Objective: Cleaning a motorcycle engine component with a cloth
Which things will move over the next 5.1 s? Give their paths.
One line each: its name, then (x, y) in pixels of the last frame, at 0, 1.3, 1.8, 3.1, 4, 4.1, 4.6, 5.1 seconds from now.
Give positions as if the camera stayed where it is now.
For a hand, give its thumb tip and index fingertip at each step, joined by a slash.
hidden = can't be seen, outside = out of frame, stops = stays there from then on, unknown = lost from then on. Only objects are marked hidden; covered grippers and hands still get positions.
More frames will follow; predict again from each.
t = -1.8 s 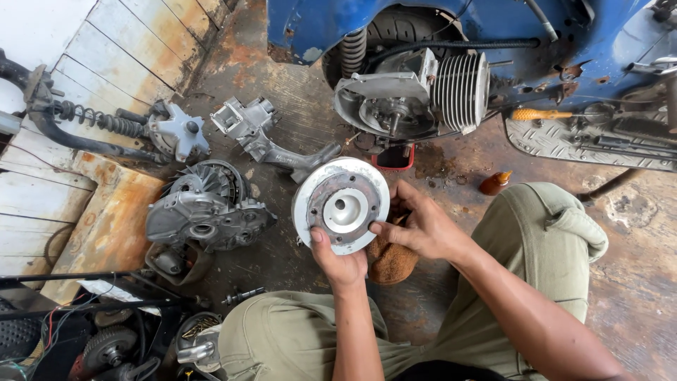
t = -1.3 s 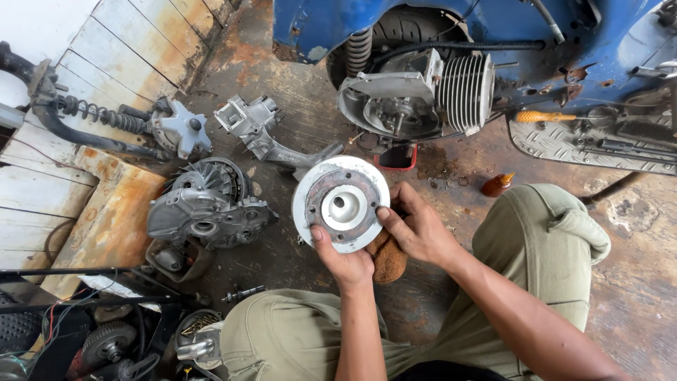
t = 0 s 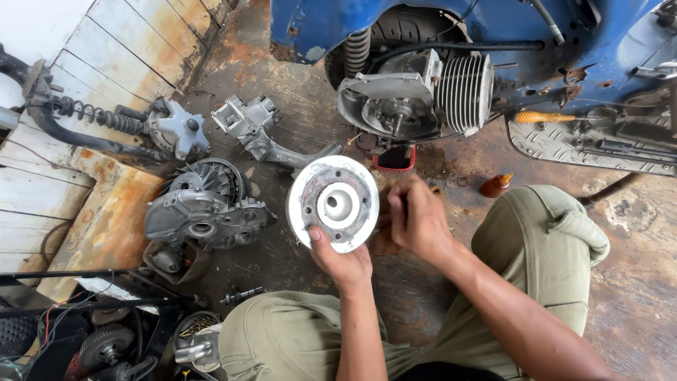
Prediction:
round silver metal cylinder head: (334, 204) (345, 207) (342, 208) (345, 209) (345, 212) stops
orange-brown cloth: (389, 235) (393, 270) (397, 264) (394, 246) stops
left hand: (316, 222)/(304, 199) (327, 232)/(317, 200) (322, 235)/(318, 201) (329, 232)/(309, 203) (330, 234)/(311, 208) (327, 249)/(324, 206) (333, 249)/(315, 212) (337, 251)/(316, 209)
right hand: (389, 197)/(393, 195) (384, 214)/(372, 217) (376, 210)/(368, 221) (377, 204)/(370, 175) (384, 198)/(379, 199) (386, 200)/(385, 192) (383, 199)/(378, 193) (387, 201)/(394, 182)

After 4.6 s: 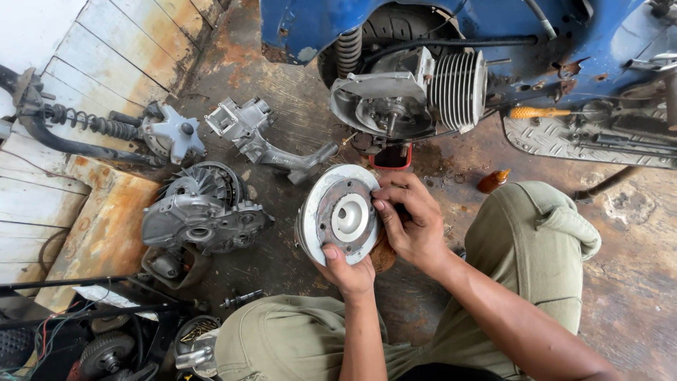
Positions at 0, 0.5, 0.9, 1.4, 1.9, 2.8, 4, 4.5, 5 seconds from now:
round silver metal cylinder head: (341, 215) (343, 216) (344, 218) (343, 219) (346, 218) (347, 218) (327, 213) (333, 215) (326, 218)
orange-brown cloth: (385, 250) (387, 250) (396, 260) (391, 259) (390, 258) (398, 256) (412, 260) (384, 272) (379, 272)
left hand: (329, 251)/(310, 214) (332, 253)/(311, 211) (330, 254)/(310, 211) (332, 246)/(309, 217) (335, 252)/(317, 212) (341, 246)/(314, 208) (310, 236)/(290, 211) (322, 241)/(306, 213) (319, 246)/(301, 221)
right hand: (378, 200)/(373, 195) (382, 202)/(388, 183) (380, 195)/(379, 191) (383, 195)/(380, 196) (391, 197)/(382, 200) (379, 195)/(385, 198) (385, 209)/(380, 208) (370, 206)/(371, 215) (369, 208)/(364, 216)

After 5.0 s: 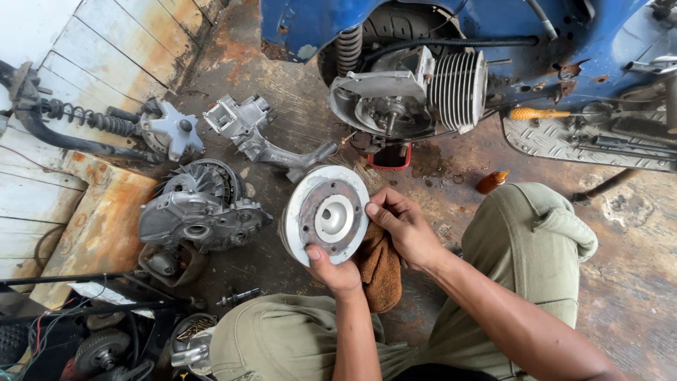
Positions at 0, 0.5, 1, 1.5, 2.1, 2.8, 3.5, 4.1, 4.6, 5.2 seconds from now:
left hand: (320, 243)/(302, 218) (319, 236)/(290, 215) (311, 243)/(300, 207) (303, 244)/(298, 207) (311, 237)/(302, 206) (308, 240)/(296, 207) (302, 238)/(297, 204) (300, 236)/(297, 205) (308, 232)/(301, 199) (299, 234)/(297, 202)
right hand: (370, 205)/(365, 214) (379, 202)/(379, 209) (364, 212)/(361, 226) (367, 208)/(360, 231) (370, 204)/(359, 232) (372, 215)/(346, 216) (367, 218)/(356, 220) (361, 231)/(358, 223) (371, 203)/(371, 224) (358, 226)/(350, 215)

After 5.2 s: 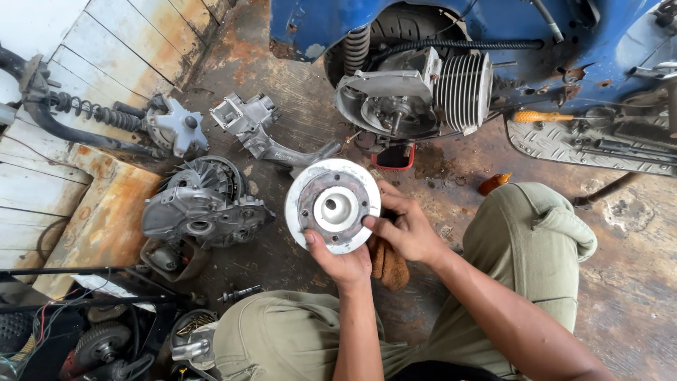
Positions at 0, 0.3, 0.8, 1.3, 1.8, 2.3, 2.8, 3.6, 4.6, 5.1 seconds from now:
round silver metal cylinder head: (333, 206) (336, 206) (332, 208) (335, 205) (336, 205) (333, 207) (337, 205) (338, 201) (330, 191) (337, 198)
orange-brown cloth: (389, 264) (388, 259) (395, 262) (390, 260) (386, 263) (390, 259) (400, 255) (405, 259) (389, 264) (387, 254)
left hand: (304, 230)/(302, 199) (309, 230)/(304, 199) (301, 231)/(299, 199) (309, 227)/(300, 196) (313, 227)/(305, 196) (308, 226)/(301, 198) (318, 221)/(304, 197) (313, 212)/(294, 190) (296, 207)/(307, 187) (301, 213)/(306, 194)
right hand: (363, 223)/(355, 212) (376, 204)/(366, 221) (361, 224)/(362, 219) (373, 208)/(363, 223) (374, 207)/(363, 222) (381, 187)/(362, 199) (373, 198)/(371, 218) (376, 218)/(366, 206) (363, 222)/(366, 165) (381, 221)/(371, 163)

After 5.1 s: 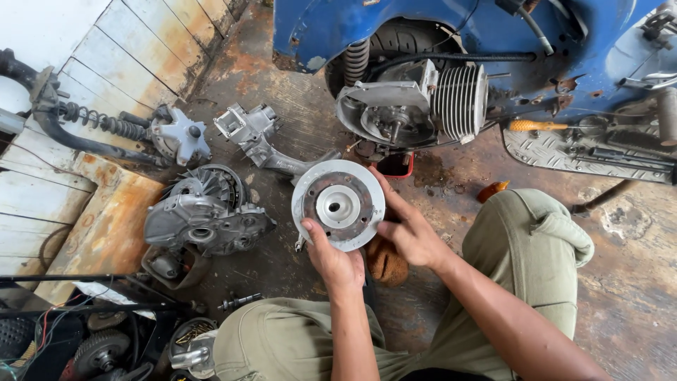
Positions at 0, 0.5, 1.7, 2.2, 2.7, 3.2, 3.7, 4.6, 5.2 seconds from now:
round silver metal cylinder head: (338, 205) (342, 208) (336, 207) (337, 208) (337, 211) (341, 210) (336, 209) (361, 205) (379, 177)
left hand: (303, 220)/(307, 201) (309, 217)/(308, 207) (303, 218)/(301, 206) (302, 218)/(302, 206) (300, 220)/(301, 208) (306, 213)/(303, 204) (304, 216)/(298, 205) (325, 203)/(336, 208) (382, 213)/(336, 173)
right hand: (381, 228)/(372, 170) (379, 215)/(372, 178) (360, 227)/(363, 176) (375, 215)/(367, 182) (366, 228)/(367, 179) (387, 204)/(377, 225) (384, 202)/(366, 184) (377, 189)/(372, 201) (406, 171)/(389, 187)

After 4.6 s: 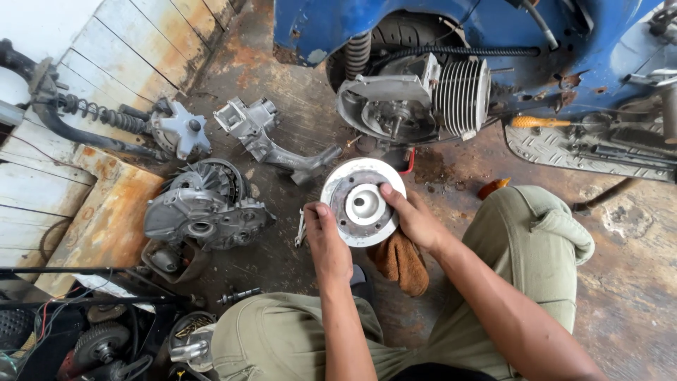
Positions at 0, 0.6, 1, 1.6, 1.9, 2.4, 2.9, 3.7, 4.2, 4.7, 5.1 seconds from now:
round silver metal cylinder head: (363, 202) (381, 174) (382, 176) (377, 180) (381, 176) (381, 179) (380, 179) (381, 179) (382, 183) (406, 176) (479, 158)
orange-brown cloth: (401, 262) (394, 257) (395, 258) (389, 260) (394, 258) (390, 258) (390, 258) (390, 260) (387, 262) (408, 258) (458, 243)
left hand: (326, 200)/(337, 205) (383, 210)/(337, 170) (358, 208)/(331, 175) (351, 208)/(329, 178) (384, 216)/(339, 173) (351, 206)/(333, 174) (375, 215)/(334, 176) (374, 213)/(336, 175) (355, 213)/(336, 185) (392, 210)/(362, 173) (450, 188)/(433, 147)
right hand: (378, 187)/(374, 198) (408, 168)/(391, 184) (411, 169)/(392, 185) (403, 172)/(386, 185) (411, 172)/(391, 186) (407, 174)/(386, 186) (405, 176)/(387, 187) (411, 178)/(392, 188) (405, 179)/(390, 185) (428, 170)/(411, 179) (506, 157)/(485, 163)

